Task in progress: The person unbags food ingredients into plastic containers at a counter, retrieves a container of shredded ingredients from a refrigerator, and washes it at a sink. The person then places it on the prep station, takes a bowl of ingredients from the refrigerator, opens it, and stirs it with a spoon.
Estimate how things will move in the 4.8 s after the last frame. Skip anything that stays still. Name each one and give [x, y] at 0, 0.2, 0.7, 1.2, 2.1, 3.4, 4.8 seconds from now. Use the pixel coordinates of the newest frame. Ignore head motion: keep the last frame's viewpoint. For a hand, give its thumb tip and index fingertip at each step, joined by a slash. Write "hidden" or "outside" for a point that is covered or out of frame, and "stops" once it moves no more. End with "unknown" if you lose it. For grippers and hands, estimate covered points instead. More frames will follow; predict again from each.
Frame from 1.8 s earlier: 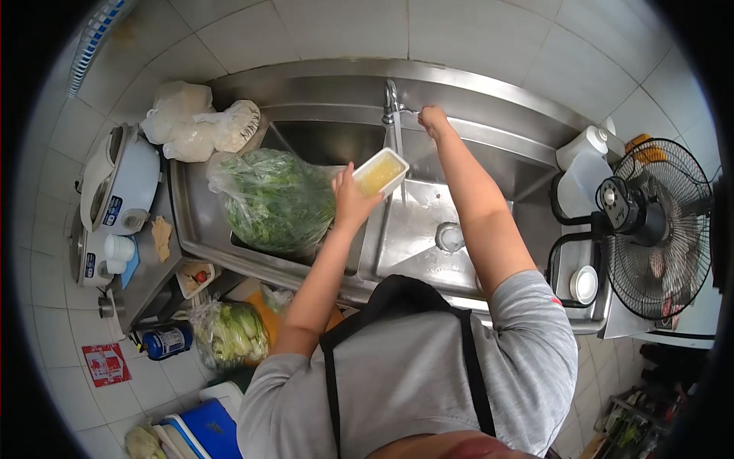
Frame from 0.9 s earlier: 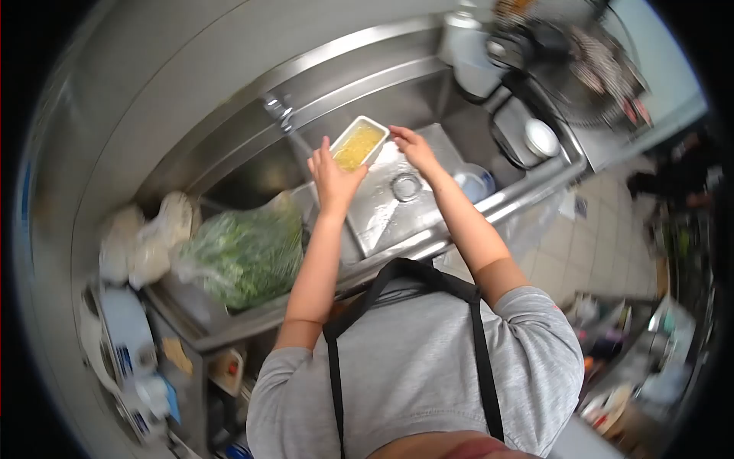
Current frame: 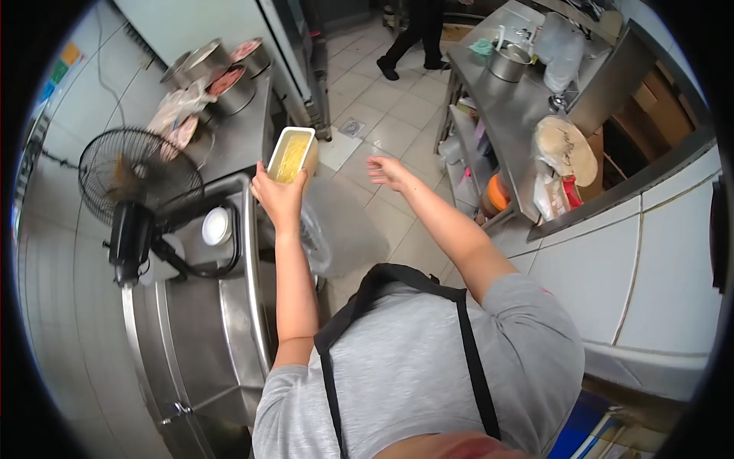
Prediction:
white rectangular container of yellow food: [292, 156] [308, 130] [320, 79] [358, 23] outside [557, 15] [555, 23]
green cloth: [482, 47] [482, 47] [482, 47] [450, 39] [500, 50] [499, 31] [498, 29]
left hand: [302, 169]/[258, 162] [317, 139]/[277, 129] [326, 83]/[300, 74] [360, 26]/[345, 15] outside [555, 14]/[554, 10] [519, 6]/[526, 5]
right hand: [369, 153]/[366, 159] [426, 151]/[431, 141] [454, 45]/[456, 39] [442, 32]/[444, 30] [494, 39]/[498, 37] [497, 20]/[503, 20] [500, 14]/[503, 14]

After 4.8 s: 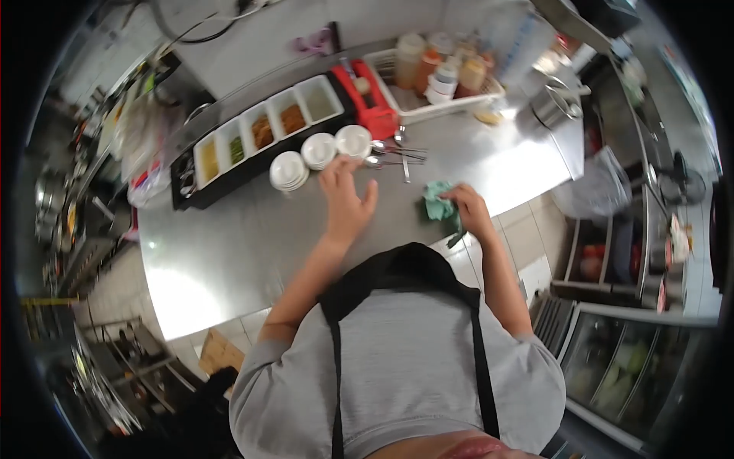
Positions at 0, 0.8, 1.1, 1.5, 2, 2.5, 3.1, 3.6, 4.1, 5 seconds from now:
green cloth: [440, 204] [471, 189] stops
nearly empty white rectangular container: [319, 99] [319, 99] [319, 94] [356, 92] [440, 225] [436, 214] [580, 345] hidden hidden hidden
glass refrigerator door: [631, 373] [631, 373] [631, 373] [631, 373] [630, 383] [626, 387] [635, 401] [672, 321] [669, 236] [668, 222]
left hand: [373, 181]/[358, 157] [334, 120]/[328, 110] [330, 109]/[326, 107] [351, 100]/[343, 96] [446, 230]/[437, 224] [426, 234]/[421, 220] [607, 301]/[618, 292] [619, 330]/[620, 321] [630, 225]/[626, 210] [635, 217]/[633, 229]
right hand: [458, 199]/[444, 195] [517, 96]/[523, 92] [560, 154]/[567, 149] [599, 298]/[604, 298] [626, 416]/[616, 429] [631, 438]/[623, 441] outside/[608, 444] [598, 438]/[590, 436] [609, 425]/[604, 427] unknown

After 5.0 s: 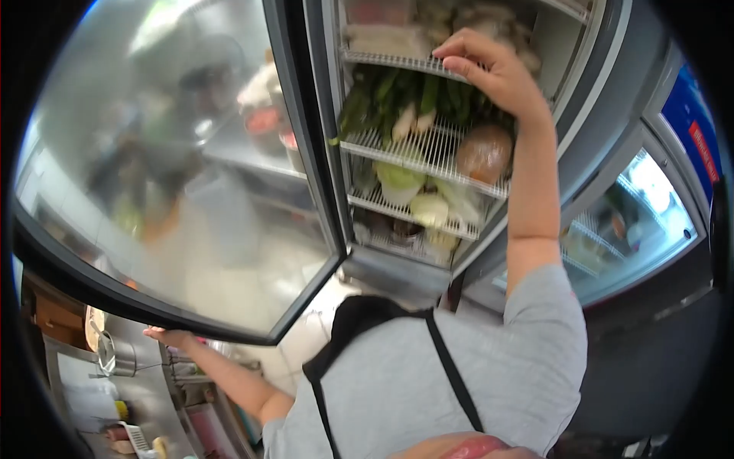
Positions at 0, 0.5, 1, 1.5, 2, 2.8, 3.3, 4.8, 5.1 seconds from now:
glass refrigerator door: [178, 178] [201, 205] [192, 193] stops
round green cabbage: [400, 176] [400, 176] [397, 168] [397, 172] [366, 191] [456, 126] [456, 133] stops
pale cabbage wedge: [429, 209] [429, 209] [429, 209] [429, 209] [429, 209] [429, 209] [429, 209] [499, 122] [481, 110]
round white tub of yellow food: [398, 193] [398, 193] [398, 193] [398, 193] [398, 193] [398, 193] [400, 183] [321, 252] [308, 276]
round translucent plastic lid: hidden hidden hidden hidden [407, 158] [405, 166] [404, 170] [323, 247] [310, 272]
left hand: [145, 330]/[160, 324] [146, 325]/[155, 296] [170, 338]/[166, 342] [374, 172]/[374, 174] [339, 189]/[353, 183] [424, 108]/[435, 127] [395, 189]/[392, 194] [311, 269]/[314, 267] [301, 296]/[303, 294]
right hand: [449, 62]/[441, 56] [435, 275]/[445, 266] [404, 169]/[425, 162] [411, 154]/[423, 150] [366, 205]/[393, 181] [452, 134]/[472, 105] [446, 147]/[471, 116] [493, 134]/[513, 110] [486, 101]/[498, 94]

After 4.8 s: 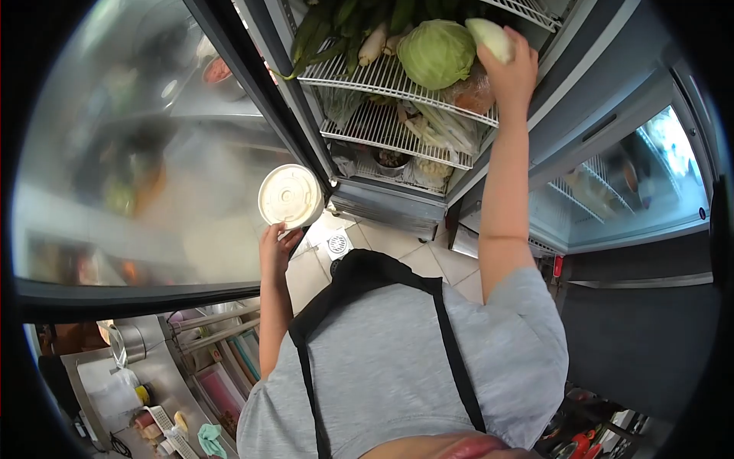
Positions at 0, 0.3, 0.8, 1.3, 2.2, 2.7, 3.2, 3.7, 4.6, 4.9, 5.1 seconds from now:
round green cabbage: [437, 53] [437, 53] [413, 49] [410, 51] [396, 68] [379, 115] stops
pale cabbage wedge: [490, 39] [469, 26] [467, 35] [467, 35] [467, 35] hidden hidden hidden hidden hidden hidden
round white tub of yellow food: [292, 199] [282, 228] [259, 274] [238, 318] [236, 367] [229, 439] outside outside outside stops
round translucent plastic lid: [289, 196] [277, 226] [254, 272] [234, 317] [233, 366] [229, 436] outside outside outside outside outside
left hand: [280, 222]/[284, 218] [273, 253]/[276, 249] [257, 298]/[259, 292] [241, 341]/[243, 334] [243, 388]/[243, 382] [241, 455]/[239, 449] outside outside outside outside outside
right hand: [481, 52]/[508, 24] [473, 15]/[490, 9] [402, 66]/[400, 29] [434, 65]/[378, 42] [380, 81]/[379, 48] [216, 424]/[209, 418] outside outside outside outside outside

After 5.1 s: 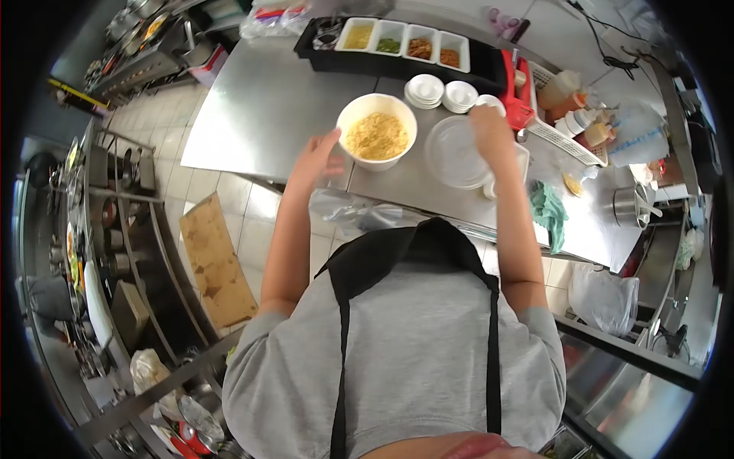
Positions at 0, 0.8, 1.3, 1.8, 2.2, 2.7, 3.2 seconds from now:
round white tub of yellow food: [376, 132] [365, 132] [421, 114] [447, 124] [478, 119] [494, 111] [500, 116]
round translucent plastic lid: [461, 151] [439, 172] stops
metal spoon: hidden [525, 140] [533, 147] [511, 186] [503, 118] [505, 130] [517, 137]
left hand: [336, 127]/[333, 136] [366, 159]/[371, 143] [407, 132]/[420, 116] [430, 136]/[428, 117] [468, 132]/[438, 103] [490, 128]/[459, 92] [497, 137]/[471, 96]
right hand: [477, 122]/[473, 115] [516, 141]/[525, 146] [534, 158]/[540, 158] [518, 197]/[517, 199] [528, 139]/[526, 130] [522, 141]/[519, 135] [533, 147]/[530, 142]

